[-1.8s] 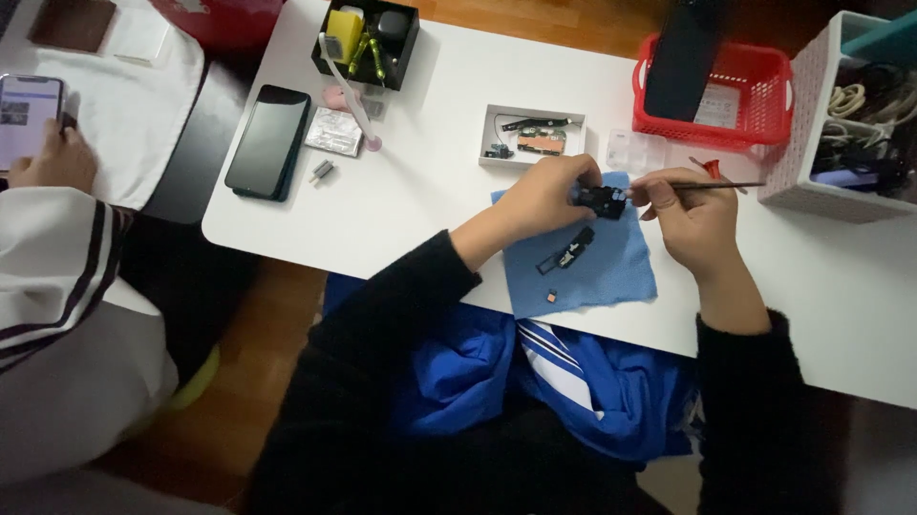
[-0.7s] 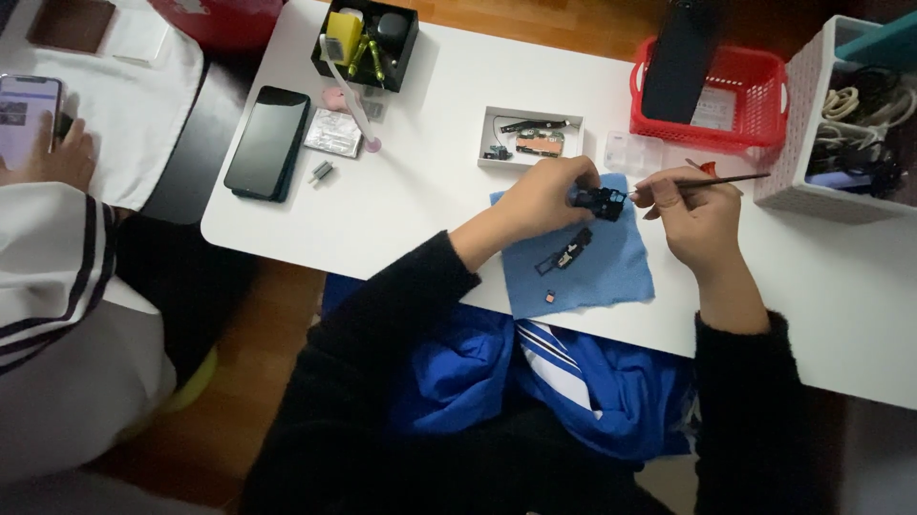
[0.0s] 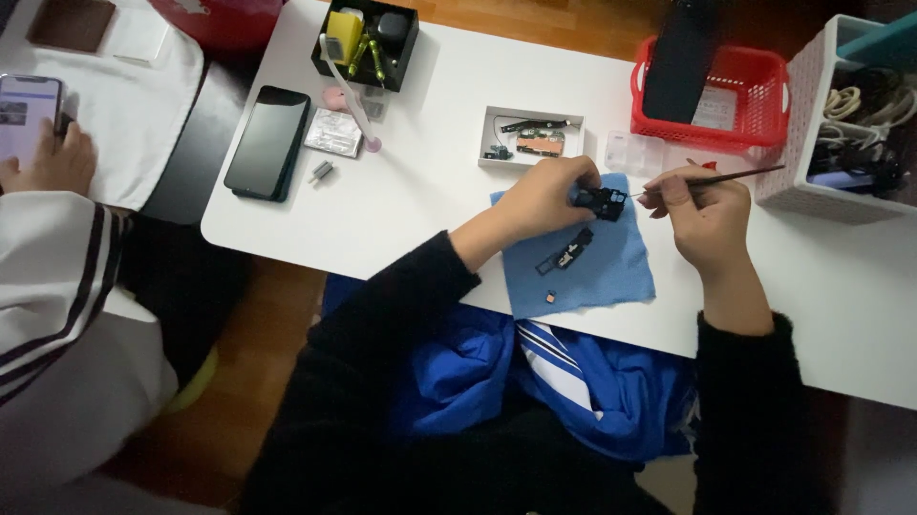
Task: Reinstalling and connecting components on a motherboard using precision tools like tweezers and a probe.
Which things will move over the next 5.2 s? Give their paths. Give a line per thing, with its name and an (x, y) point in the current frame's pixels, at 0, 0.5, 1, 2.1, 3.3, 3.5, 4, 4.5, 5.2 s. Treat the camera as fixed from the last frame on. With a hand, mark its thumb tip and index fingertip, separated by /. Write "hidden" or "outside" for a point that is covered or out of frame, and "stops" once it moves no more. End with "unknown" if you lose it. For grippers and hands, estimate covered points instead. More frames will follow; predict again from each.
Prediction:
thin dark-handled probe tool: (708, 180) (703, 178) (700, 178) (690, 185) (699, 175) stops

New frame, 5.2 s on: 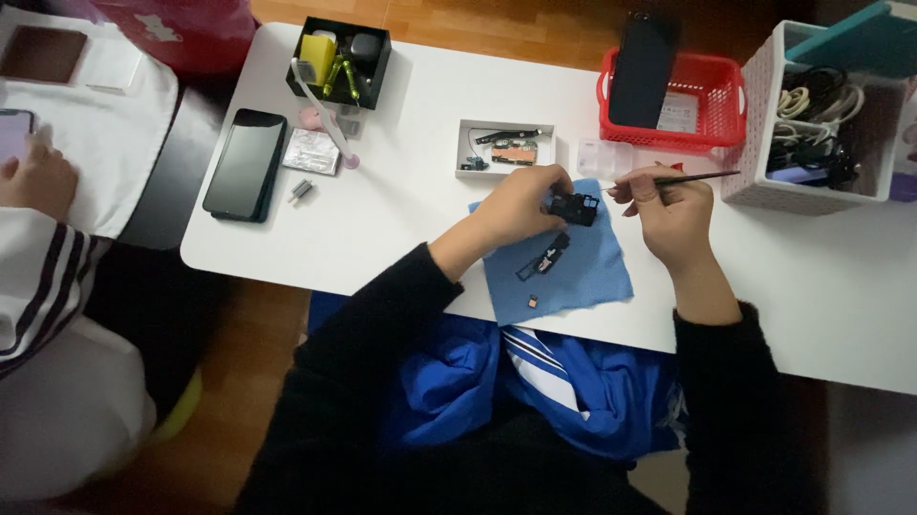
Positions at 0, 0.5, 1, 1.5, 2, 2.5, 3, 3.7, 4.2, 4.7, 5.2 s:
thin dark-handled probe tool: (671, 180) (670, 180) (671, 181) (671, 179) (673, 173) (679, 171) (684, 170) (684, 170) (679, 170) (680, 171) (687, 169)
right hand: (635, 167)/(620, 184) (633, 168)/(619, 184) (630, 169)/(618, 183) (633, 166)/(622, 184) (638, 164)/(630, 184) (646, 160)/(634, 183) (654, 157)/(640, 180) (657, 155)/(641, 178) (651, 158)/(638, 180) (651, 158)/(640, 180) (658, 157)/(645, 182)

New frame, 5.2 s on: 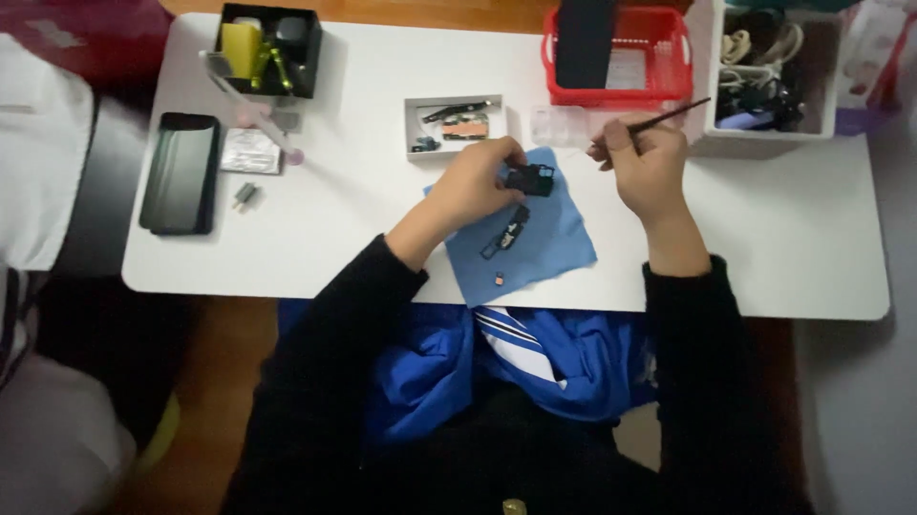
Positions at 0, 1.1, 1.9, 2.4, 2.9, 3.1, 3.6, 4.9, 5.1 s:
black phone motherboard piece: (529, 179) (528, 180) (529, 182) (527, 180) (529, 179) (529, 179) (534, 154) (526, 185) (530, 196)
thin dark-handled probe tool: (639, 126) (637, 125) (632, 128) (618, 141) (617, 135) (622, 130) (636, 128) (633, 124) (619, 132)
left hand: (519, 198)/(520, 163) (516, 196)/(519, 161) (521, 201)/(521, 168) (518, 200)/(520, 168) (515, 197)/(520, 163) (519, 194)/(519, 158) (524, 163)/(519, 143) (491, 179)/(523, 163) (499, 201)/(528, 150)
right hand: (610, 117)/(599, 144) (609, 112)/(597, 144) (603, 124)/(593, 145) (586, 142)/(577, 158) (583, 137)/(582, 156) (587, 135)/(589, 152) (618, 120)/(601, 130) (596, 125)/(593, 134) (576, 134)/(579, 143)

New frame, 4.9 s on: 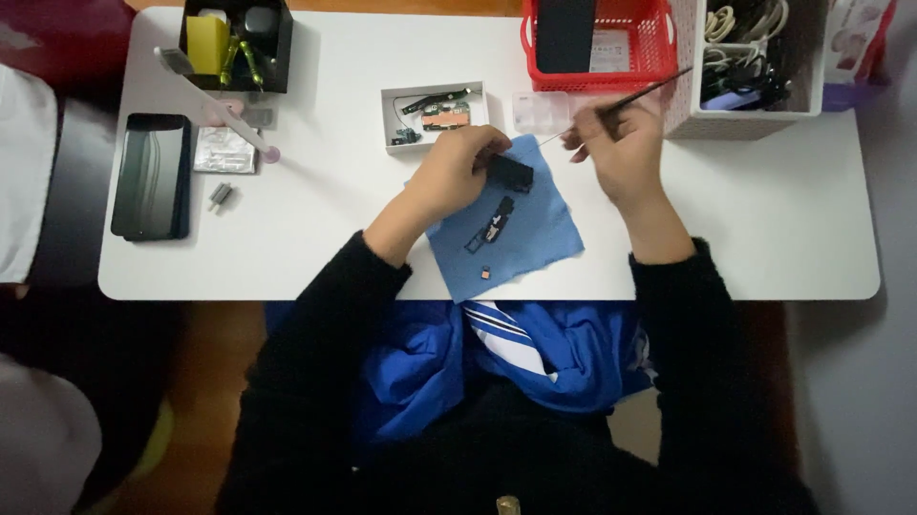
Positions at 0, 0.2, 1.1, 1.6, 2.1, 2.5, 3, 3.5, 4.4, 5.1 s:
thin dark-handled probe tool: (616, 106) (602, 115) (589, 123) (593, 120) stops
left hand: (474, 167)/(506, 150) (483, 190)/(511, 136) (497, 198)/(513, 152) (497, 197)/(512, 154) (498, 197)/(510, 155) (498, 197)/(510, 156) (498, 201)/(507, 165) (498, 201)/(503, 174) stops
right hand: (578, 108)/(576, 118) (558, 118)/(562, 128) (543, 132)/(548, 139) (547, 129)/(553, 140) (550, 127)/(555, 137) (546, 131)/(552, 141) (548, 129)/(555, 138) (548, 129)/(556, 137) (556, 126)/(562, 138) (556, 128)/(562, 140)

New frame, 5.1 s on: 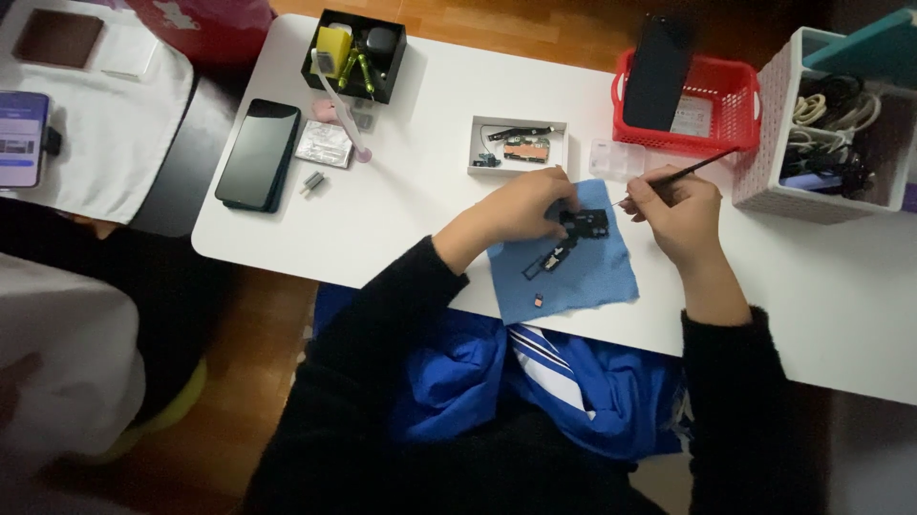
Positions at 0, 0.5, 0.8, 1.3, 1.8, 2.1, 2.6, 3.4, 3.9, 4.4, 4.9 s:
right hand: (631, 177)/(634, 189) (631, 177)/(636, 189) (633, 176)/(636, 188) (632, 176)/(638, 189) (631, 178)/(636, 191) (630, 178)/(635, 191) (627, 181)/(632, 194) (625, 179)/(629, 192) (625, 176)/(630, 189) (620, 180)/(629, 194) (613, 186)/(628, 194)

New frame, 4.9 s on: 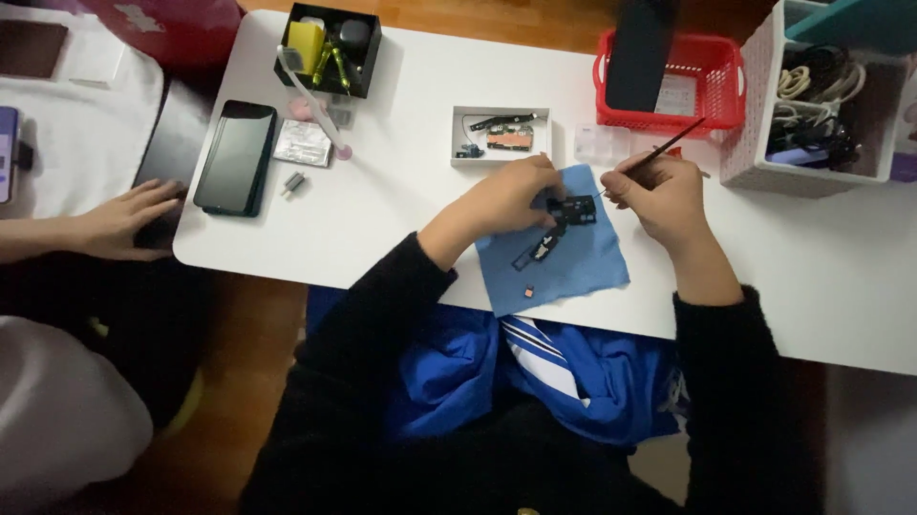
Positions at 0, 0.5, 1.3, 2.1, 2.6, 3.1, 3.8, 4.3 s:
right hand: (598, 173)/(614, 181) (608, 165)/(617, 178) (618, 158)/(623, 175) (625, 147)/(621, 167) (632, 142)/(626, 162) (633, 144)/(629, 157) stops

